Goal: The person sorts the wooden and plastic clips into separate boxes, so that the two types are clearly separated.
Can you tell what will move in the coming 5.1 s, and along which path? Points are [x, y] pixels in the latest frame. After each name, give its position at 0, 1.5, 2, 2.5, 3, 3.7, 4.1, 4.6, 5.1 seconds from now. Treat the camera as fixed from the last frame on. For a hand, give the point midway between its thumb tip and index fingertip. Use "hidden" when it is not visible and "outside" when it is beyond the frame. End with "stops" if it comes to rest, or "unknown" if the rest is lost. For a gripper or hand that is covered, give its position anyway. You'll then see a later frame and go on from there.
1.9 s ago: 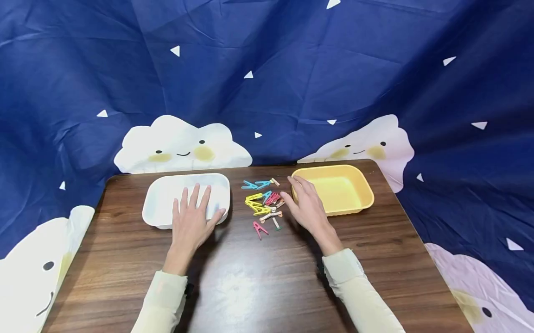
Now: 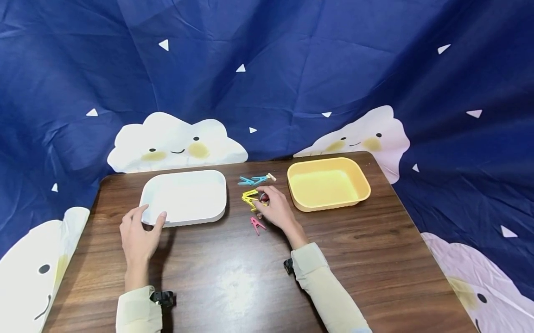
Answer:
yellow plastic clip: [249, 201] [250, 200] [250, 200] [251, 198] [251, 196] [246, 190] [239, 190] [227, 190] [217, 192]
right hand: [261, 195] [256, 201] [256, 201] [258, 200] [258, 198] [253, 193] [246, 192] [233, 192] [224, 194]

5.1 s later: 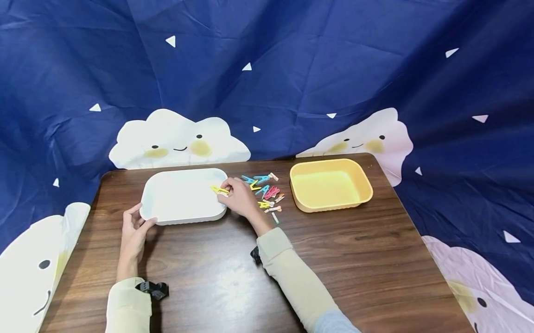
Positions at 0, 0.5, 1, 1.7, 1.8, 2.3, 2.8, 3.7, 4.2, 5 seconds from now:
yellow plastic clip: [220, 191] [206, 192] [191, 199] [184, 202] [184, 203] [186, 210] stops
right hand: [227, 193] [213, 194] [198, 200] [194, 204] [193, 204] [191, 202] [193, 194] [228, 183] [240, 183] [255, 184]

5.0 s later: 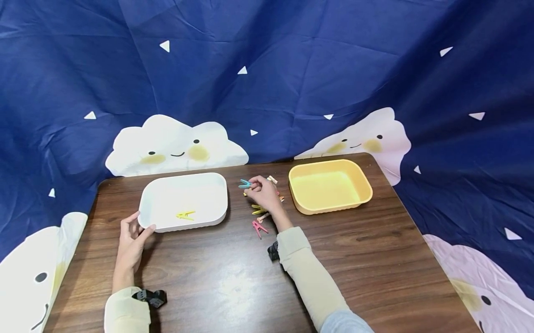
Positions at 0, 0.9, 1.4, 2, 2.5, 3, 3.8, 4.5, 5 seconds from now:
yellow plastic clip: [248, 192] [249, 191] [249, 192] [248, 190] [246, 189] [242, 187] [231, 185] [217, 189] [206, 191]
right hand: [254, 187] [256, 190] [256, 190] [255, 189] [253, 188] [248, 187] [237, 185] [223, 190] [212, 191]

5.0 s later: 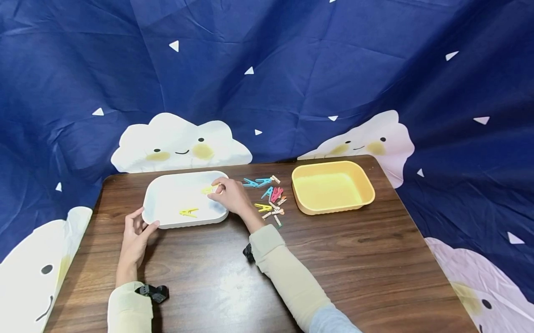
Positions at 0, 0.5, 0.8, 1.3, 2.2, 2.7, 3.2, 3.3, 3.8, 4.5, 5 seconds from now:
yellow plastic clip: [210, 190] [201, 192] [198, 197] [194, 204] [195, 209] stops
right hand: [216, 190] [208, 193] [205, 197] [199, 204] [199, 201] [211, 188] [235, 182] [237, 182] [251, 182] [254, 185] [255, 187]

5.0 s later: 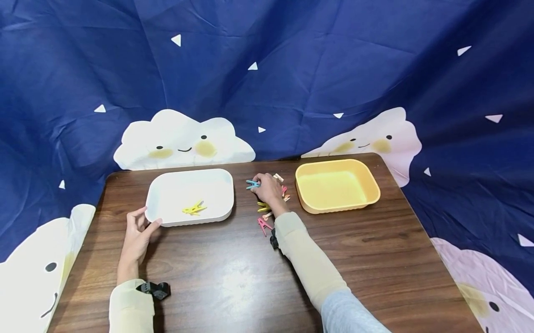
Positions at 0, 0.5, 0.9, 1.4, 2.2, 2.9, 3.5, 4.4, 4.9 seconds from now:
blue plastic clip: [252, 184] [250, 182] [249, 183] [247, 183] [240, 180] [229, 181] [218, 185] [205, 194] [203, 199]
right hand: [258, 186] [256, 185] [255, 185] [252, 186] [246, 183] [235, 182] [225, 185] [211, 195] [209, 200]

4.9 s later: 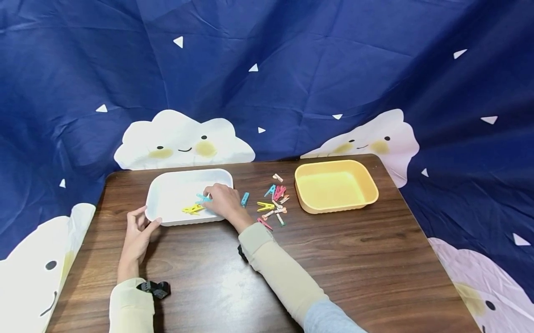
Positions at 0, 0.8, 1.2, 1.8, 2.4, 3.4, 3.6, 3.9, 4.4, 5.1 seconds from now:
blue plastic clip: [203, 199] [211, 212] stops
blue plastic clip: [244, 199] [244, 199] [244, 199] [244, 199] [244, 199] [243, 197] [242, 194] [241, 192] [238, 189] [232, 188]
right hand: [209, 200] [207, 197] [218, 188] [245, 188] [250, 195] [249, 193] [248, 190] [248, 187] [244, 184] [237, 183]

